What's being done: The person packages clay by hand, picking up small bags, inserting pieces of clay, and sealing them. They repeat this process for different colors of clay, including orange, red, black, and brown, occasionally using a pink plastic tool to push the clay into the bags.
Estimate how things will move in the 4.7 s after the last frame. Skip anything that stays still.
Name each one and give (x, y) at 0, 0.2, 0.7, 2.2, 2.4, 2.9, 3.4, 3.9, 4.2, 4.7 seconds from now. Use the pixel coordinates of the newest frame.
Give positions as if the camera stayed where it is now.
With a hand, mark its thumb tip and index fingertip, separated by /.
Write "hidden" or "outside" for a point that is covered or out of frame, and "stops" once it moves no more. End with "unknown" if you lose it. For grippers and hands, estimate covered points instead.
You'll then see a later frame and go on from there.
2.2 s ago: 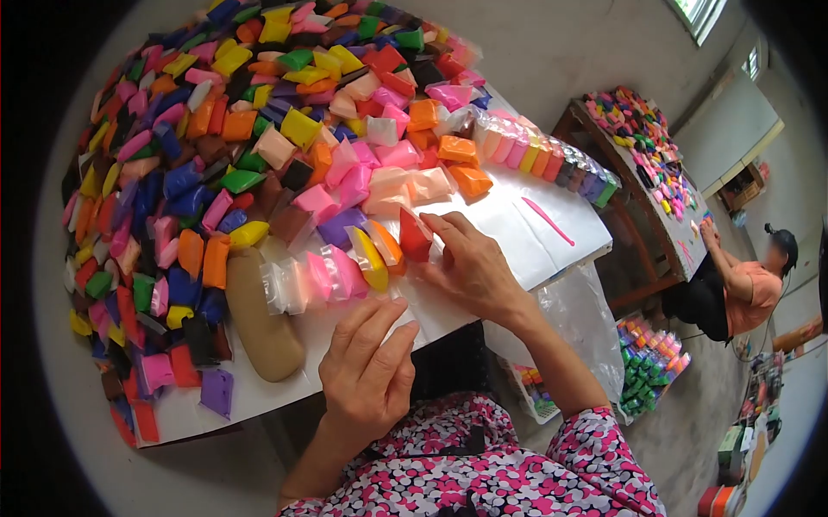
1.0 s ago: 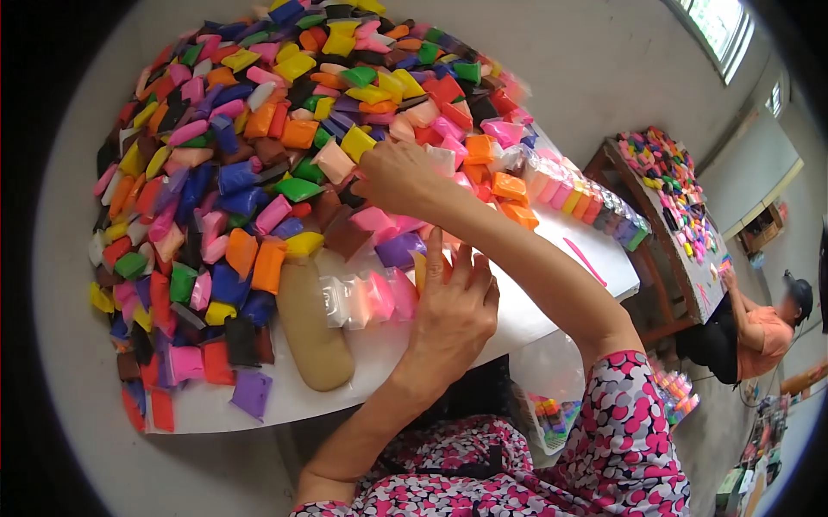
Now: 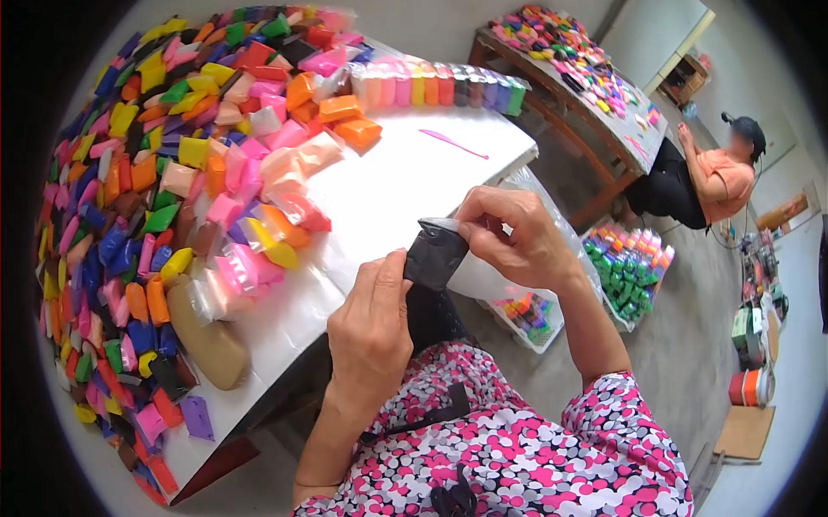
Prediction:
black clay packet: (436, 255) (454, 271) (463, 281) (449, 276) (446, 280) (465, 289) (458, 301) stops
left hand: (405, 283)/(405, 248) (415, 292)/(418, 271) (422, 310)/(426, 297) (429, 303)/(422, 311) (430, 311)/(422, 318) (440, 313)/(439, 302) (448, 280)/(449, 282) (434, 275)/(441, 293) (443, 292)/(444, 299) (446, 290)/(441, 287)
right hand: (469, 228)/(471, 225) (478, 244)/(479, 246) (461, 248)/(467, 260) (461, 302)/(469, 302) (462, 309)/(469, 308) (465, 261)/(462, 262) (457, 282)/(465, 289) (457, 289)/(462, 298) (463, 286)/(456, 299) (457, 292)/(449, 300)

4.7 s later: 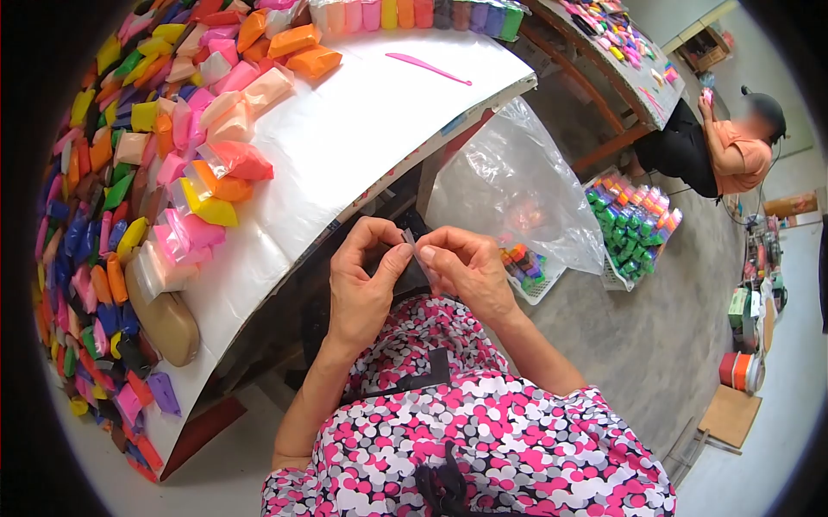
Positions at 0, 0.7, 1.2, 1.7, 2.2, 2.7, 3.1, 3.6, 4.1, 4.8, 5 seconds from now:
black clay packet: (410, 266) (407, 272) (414, 275) (393, 212) (308, 140) (326, 133) (336, 125) (355, 122) (346, 120) (351, 116) (352, 117)
pink plastic tool: (428, 67) (428, 67) (428, 67) (428, 67) (428, 67) (428, 67) (428, 67) (428, 67) (424, 72) (420, 144) (407, 148)
left hand: (409, 244)/(403, 241) (407, 250)/(405, 247) (413, 250)/(411, 249) (421, 194)/(405, 181) (334, 126)/(314, 126) (362, 135)/(345, 148) (366, 154)/(345, 151) (363, 146)/(355, 139) (377, 143)/(371, 137) stops
right hand: (423, 247)/(414, 256) (416, 258)/(412, 260) (427, 255)/(417, 261) (426, 181)/(438, 159) (343, 141)/(338, 134) (376, 143)/(368, 143) (380, 137)/(373, 149) (386, 139)/(394, 155) (434, 77)/(438, 74) (433, 160)/(427, 125) (421, 165)/(418, 134)

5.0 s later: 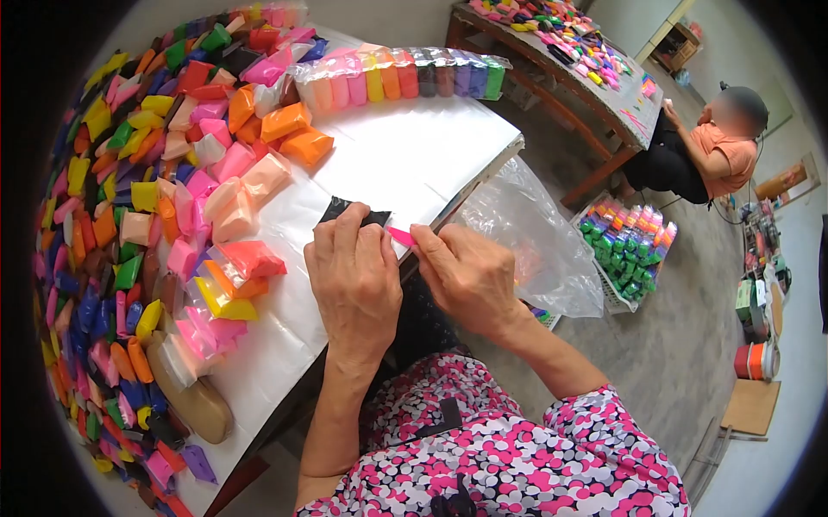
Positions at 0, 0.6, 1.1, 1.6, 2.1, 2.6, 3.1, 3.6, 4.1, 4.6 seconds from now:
pink plastic tool: (409, 240) (414, 237) (409, 243) (426, 235) (404, 235) (435, 222) (411, 239) (408, 243) (414, 230) (415, 219)
right hand: (423, 255)/(418, 227) (425, 259)/(430, 242) (418, 263)/(422, 243) (427, 255)/(433, 240) (411, 247)/(414, 238) (441, 236)/(446, 238) (418, 252)/(422, 249) (416, 258)/(421, 253) (422, 241)/(429, 236) (403, 223)/(412, 222)

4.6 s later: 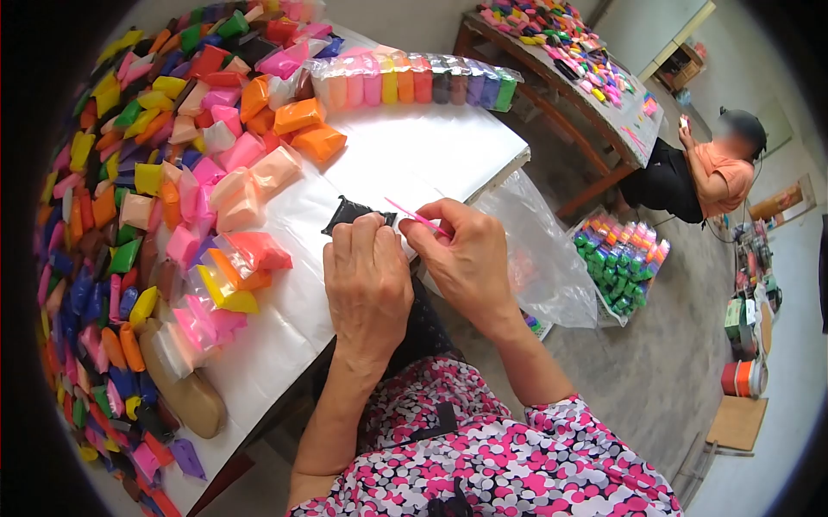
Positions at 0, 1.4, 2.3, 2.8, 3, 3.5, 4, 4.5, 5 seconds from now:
black clay packet: (358, 217) (360, 218) (356, 223) (357, 227) (353, 227) (368, 239) (397, 317) (384, 335) (385, 332)
pink plastic tool: (424, 222) (438, 254) (453, 184) (424, 168) (432, 172) stops
left hand: (392, 241)/(389, 239) (389, 240)/(387, 235) (381, 257)/(379, 222) (375, 291)/(383, 263) (377, 285)/(378, 257) (377, 296)/(374, 261) (375, 303)/(378, 295) (358, 308)/(363, 308) (366, 307)/(393, 320)
right hand: (414, 225)/(422, 224) (443, 264)/(460, 262) (460, 193)/(466, 190) (431, 180)/(423, 157) (420, 237)/(397, 213) (415, 274)/(412, 261) (410, 279)/(420, 273) (395, 296)/(397, 290) (387, 282)/(393, 290)

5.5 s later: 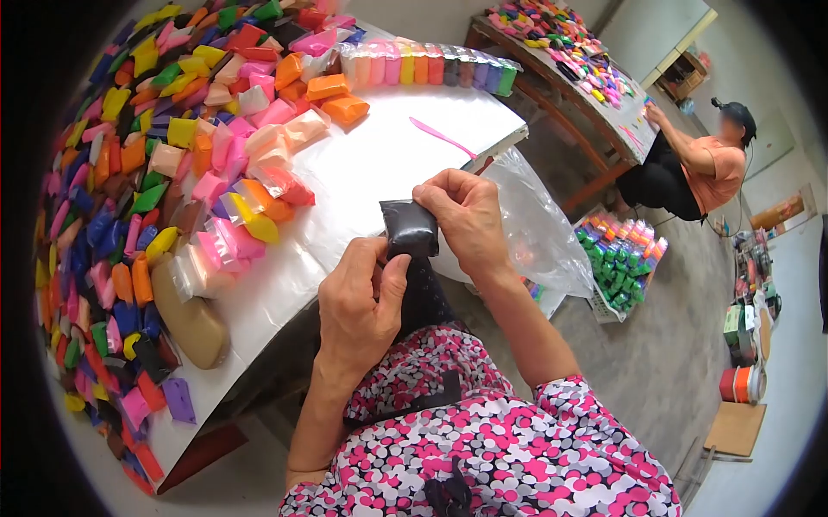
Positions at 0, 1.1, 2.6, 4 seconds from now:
black clay packet: (410, 229) (407, 232) (367, 156) (311, 165)
left hand: (402, 256)/(391, 252) (401, 256)/(382, 276) (368, 227)/(359, 209) (265, 196)/(259, 159)
right hand: (419, 185)/(417, 200) (432, 243)/(455, 244) (369, 179)/(361, 117) (323, 187)/(290, 136)

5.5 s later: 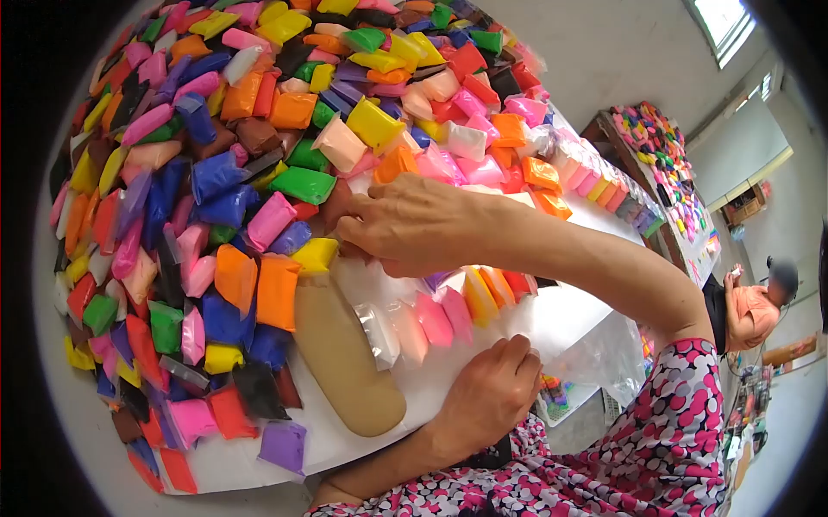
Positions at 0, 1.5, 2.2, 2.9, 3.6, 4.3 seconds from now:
brown clay packet: (347, 235) (569, 395) (567, 393) (566, 400) (564, 404) (553, 401)
left hand: (533, 377)/(532, 361) (552, 403)/(549, 401) (558, 400)/(546, 405) (561, 408)/(551, 416) (563, 391)/(548, 407) (543, 388)/(548, 400)
right hand: (388, 250)/(364, 233) (584, 365)/(568, 381) (580, 408)/(588, 404) (578, 411)/(587, 412) (579, 407)/(579, 409) (570, 404)/(570, 409)

